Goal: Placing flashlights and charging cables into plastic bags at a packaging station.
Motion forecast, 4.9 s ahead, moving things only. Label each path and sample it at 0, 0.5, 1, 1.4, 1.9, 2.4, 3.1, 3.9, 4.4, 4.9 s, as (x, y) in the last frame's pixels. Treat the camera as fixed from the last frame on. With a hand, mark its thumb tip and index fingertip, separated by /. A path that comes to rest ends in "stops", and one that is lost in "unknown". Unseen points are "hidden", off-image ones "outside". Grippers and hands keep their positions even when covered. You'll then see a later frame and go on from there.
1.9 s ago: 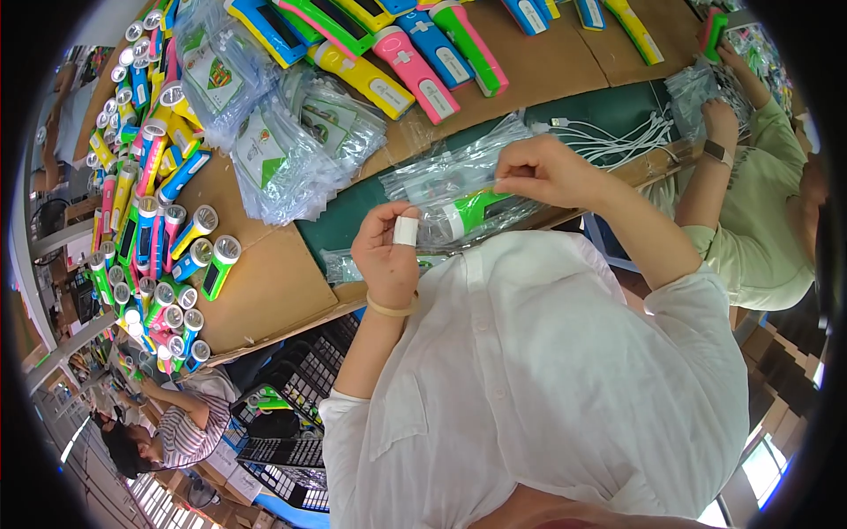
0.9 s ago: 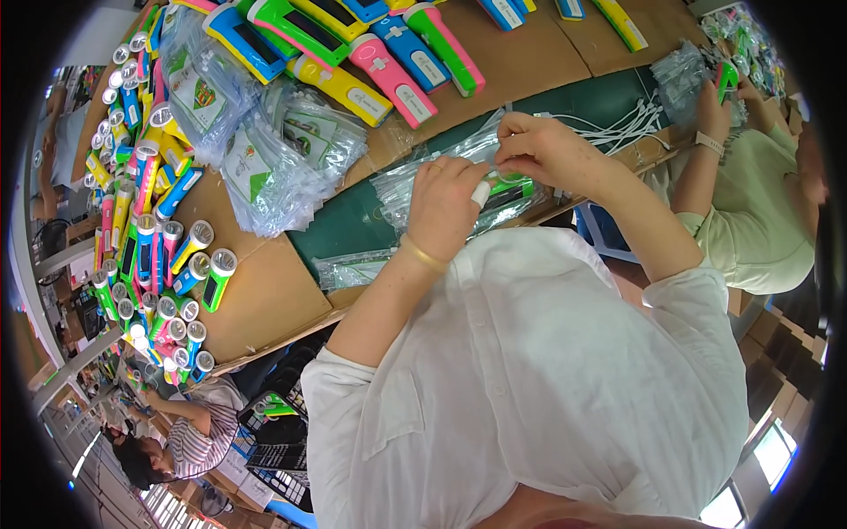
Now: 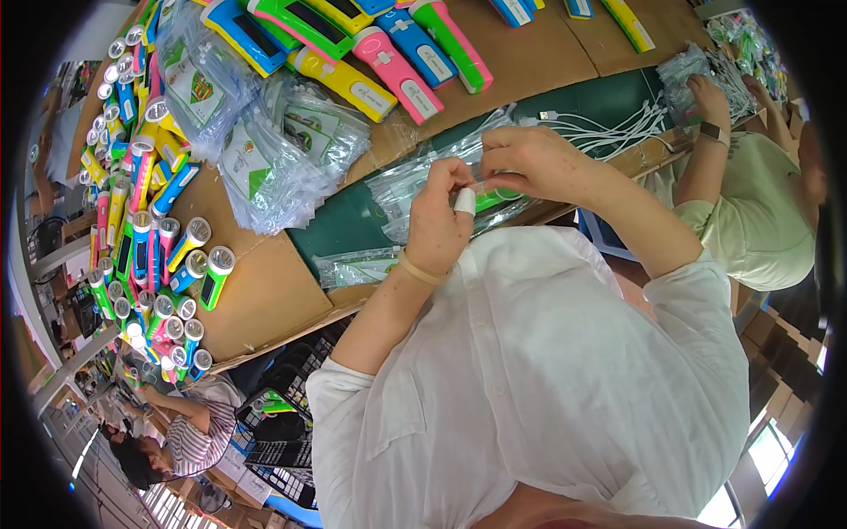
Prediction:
green and yellow flashlight: (492, 198) (524, 172) hidden hidden hidden hidden hidden hidden hidden hidden
pink and green flashlight: (454, 44) (454, 44) (454, 44) (454, 44) (454, 44) (454, 44) (477, 54) (475, 165) (479, 208) (499, 197)
clear plastic bag: (494, 201) (517, 159) hidden hidden hidden hidden hidden hidden hidden hidden
clear plastic bag: hidden hidden (478, 176) (474, 199) (471, 205) (478, 214) (504, 187) (494, 216) (484, 198) (492, 185)
left hand: (465, 192)/(464, 169) (425, 185)/(426, 173) (427, 169)/(423, 157) (434, 181)/(439, 168) (422, 199)/(419, 186) (427, 203)/(421, 186) (466, 240)/(478, 231) (455, 223)/(466, 213) (448, 216)/(457, 209) (438, 219)/(444, 210)
right hand: (491, 189)/(495, 175) (583, 124)/(582, 122) outside (459, 170)/(456, 161) (460, 176)/(444, 163) (458, 198)/(449, 189) (499, 74)/(485, 44) (494, 206)/(468, 165) (510, 207)/(495, 190) (603, 139)/(603, 132)

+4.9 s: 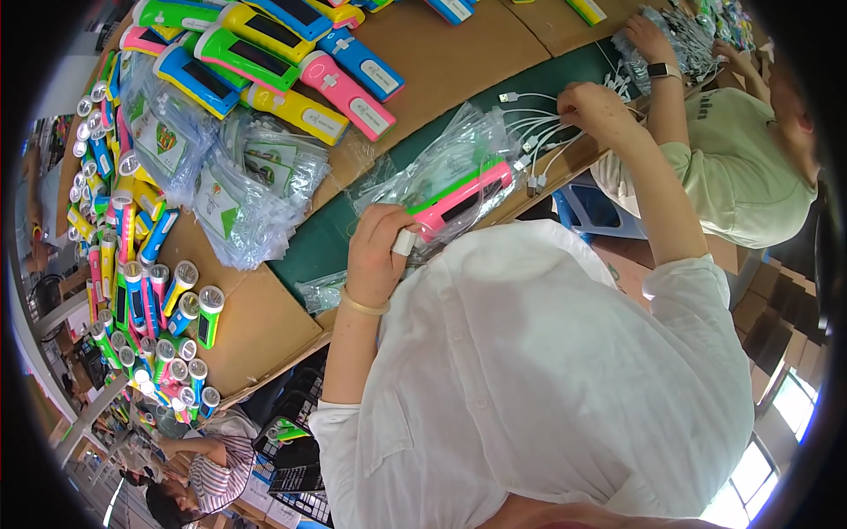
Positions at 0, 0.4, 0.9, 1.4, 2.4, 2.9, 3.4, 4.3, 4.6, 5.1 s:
pink and green flashlight: (457, 201) (451, 200) (449, 202) (442, 203) (412, 236) (430, 220) (435, 223) hidden hidden hidden
clear plastic bag: (457, 188) (454, 187) (453, 188) (449, 189) (433, 223) (443, 205) (447, 204) hidden hidden hidden
clear plastic bag: hidden hidden hidden hidden hidden hidden hidden (450, 174) (442, 205) (439, 217)
white charging cable: hidden (578, 53) (493, 137) (501, 123) (408, 214) hidden hidden hidden hidden hidden
left hand: (407, 231)/(410, 221) (411, 228)/(406, 217) (408, 227)/(403, 217) (399, 221)/(393, 203) (399, 237)/(397, 222) (384, 254)/(382, 245) (405, 203)/(393, 193) (400, 202)/(402, 184) (402, 204)/(404, 187) (390, 227)/(385, 213)
right hand: (567, 120)/(566, 113) (586, 61)/(582, 63) (511, 129)/(533, 134) (521, 114)/(548, 117) (430, 228)/(424, 216) (470, 191)/(470, 178) (486, 191)/(475, 182) outside (429, 186)/(422, 176) (425, 206)/(401, 208)

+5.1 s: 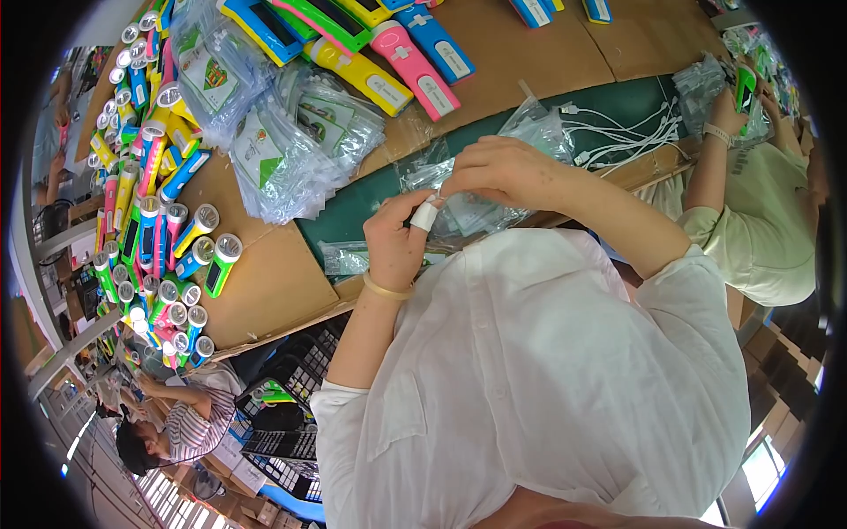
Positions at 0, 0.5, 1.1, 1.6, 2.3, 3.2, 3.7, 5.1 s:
blue and pink flashlight: (435, 44) (435, 44) (435, 29) (481, 167) (500, 198) (501, 199) (468, 214) (558, 153)
clear plastic bag: (483, 209) (496, 191) (519, 188) (504, 215) (498, 184) (497, 185) (482, 207) (543, 142)
white charging cable: hidden hidden hidden hidden hidden (536, 137) (458, 187) hidden
left hand: (432, 209)/(430, 194) (434, 217)/(438, 208) (484, 235)/(494, 230) (465, 222)/(473, 214) (444, 222)/(451, 214) (450, 219)/(449, 209) (437, 218)/(430, 206) (440, 192)/(440, 178)
right hand: (471, 195)/(449, 192) (533, 160)/(529, 158) (461, 68)/(460, 32) (499, 205)/(474, 159) (612, 124)/(611, 116) (552, 130)/(575, 143) (489, 199)/(494, 188) (601, 112)/(599, 109)

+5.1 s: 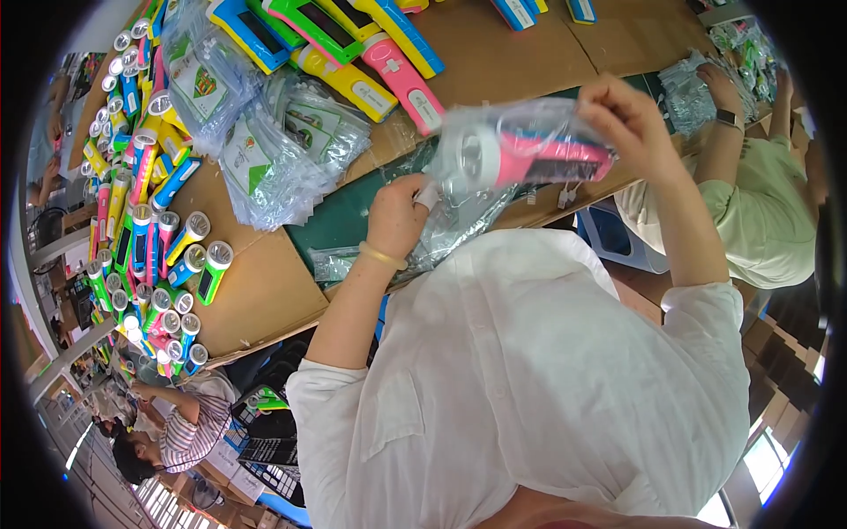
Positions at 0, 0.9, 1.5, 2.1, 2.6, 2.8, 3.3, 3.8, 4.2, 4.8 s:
blue and yellow flashlight: (404, 33) (404, 33) (404, 33) (404, 33) (427, 48) (450, 125) (477, 209) (489, 197) (488, 197) (480, 203)
clear plastic bag: hidden (478, 200) (466, 213) (477, 189) (481, 190) (494, 198) (474, 197) (483, 183) (481, 184) (474, 188)
white charging cable: hidden hidden hidden hidden hidden hidden hidden hidden (625, 83) (507, 141)
left hand: (427, 198)/(426, 184) (445, 196)/(444, 185) (420, 218)/(415, 202) (453, 249)/(468, 244) (457, 242)/(464, 234) (454, 239)/(460, 231) (446, 230)/(449, 223) (439, 221)/(438, 213) (430, 223)/(436, 213) (427, 213)/(417, 200)
right hand: (582, 114)/(581, 111) (466, 184)/(463, 172) (457, 200)/(441, 196) (419, 69)/(431, 38) (421, 74)/(412, 56) (445, 162)/(434, 126) (508, 208)/(493, 188) (608, 129)/(609, 125) (634, 92)/(633, 97) (523, 161)/(543, 161)

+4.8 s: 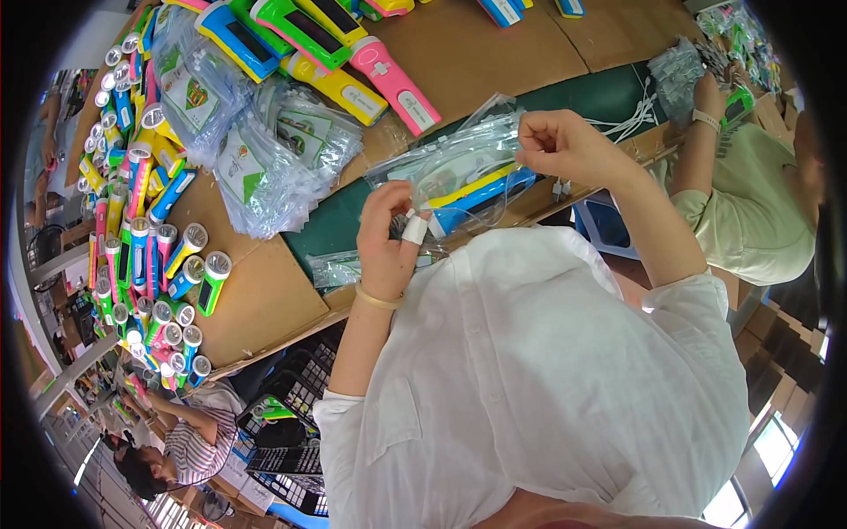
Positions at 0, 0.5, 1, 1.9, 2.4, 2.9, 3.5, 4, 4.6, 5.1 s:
blue and yellow flashlight: (476, 197) (461, 220) (468, 208) (475, 198) (510, 73) hidden hidden hidden hidden hidden
clear plastic bag: (470, 184) (464, 215) (468, 202) (461, 182) (507, 57) hidden hidden hidden hidden hidden
clear plastic bag: hidden hidden hidden hidden (468, 165) (468, 165) (477, 187) (471, 199) (471, 191) (492, 189)
white charging cable: (500, 135) (434, 193) (445, 189) hidden hidden hidden hidden hidden hidden hidden
left hand: (424, 211)/(413, 199) (424, 221)/(425, 210) (418, 226)/(420, 217) (384, 231)/(386, 226) (411, 198)/(417, 194) (425, 169)/(428, 151) (434, 177)/(440, 161) (416, 195)/(412, 184) (406, 223)/(414, 205) (461, 239)/(472, 232)
right hand: (518, 153)/(538, 152) (449, 209)/(445, 187) (458, 184)/(456, 176) (503, 159)/(505, 143) (582, 54)/(574, 56) outside (459, 165)/(457, 159) (450, 181)/(432, 172) (504, 151)/(496, 147) (415, 117)/(415, 66)

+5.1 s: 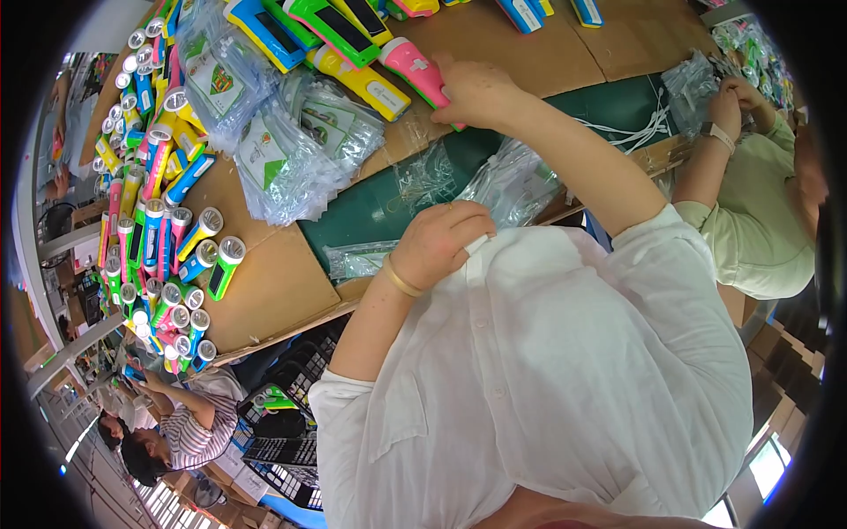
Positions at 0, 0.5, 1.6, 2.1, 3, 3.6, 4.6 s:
pink and green flashlight: (421, 77) (465, 135) (494, 193) (493, 193) (473, 208) (468, 214) (509, 223)
clear plastic bag: (508, 189) (503, 205) (492, 178) (491, 177) (478, 201) (473, 204) (501, 209)
white charging cable: hidden hidden hidden (654, 74) (451, 186) hidden hidden
left hand: (475, 236)/(487, 230) (459, 224)/(465, 217) (441, 216)/(442, 206) (438, 215)/(440, 205) (433, 213)/(435, 199) (420, 220)/(420, 213) (450, 191)/(458, 177)
right hand: (435, 116)/(437, 67) (475, 172)/(458, 124) (612, 131)/(614, 125) (675, 82)/(669, 94) (475, 194)/(479, 181) (481, 198)/(487, 186) (560, 181)/(562, 170)

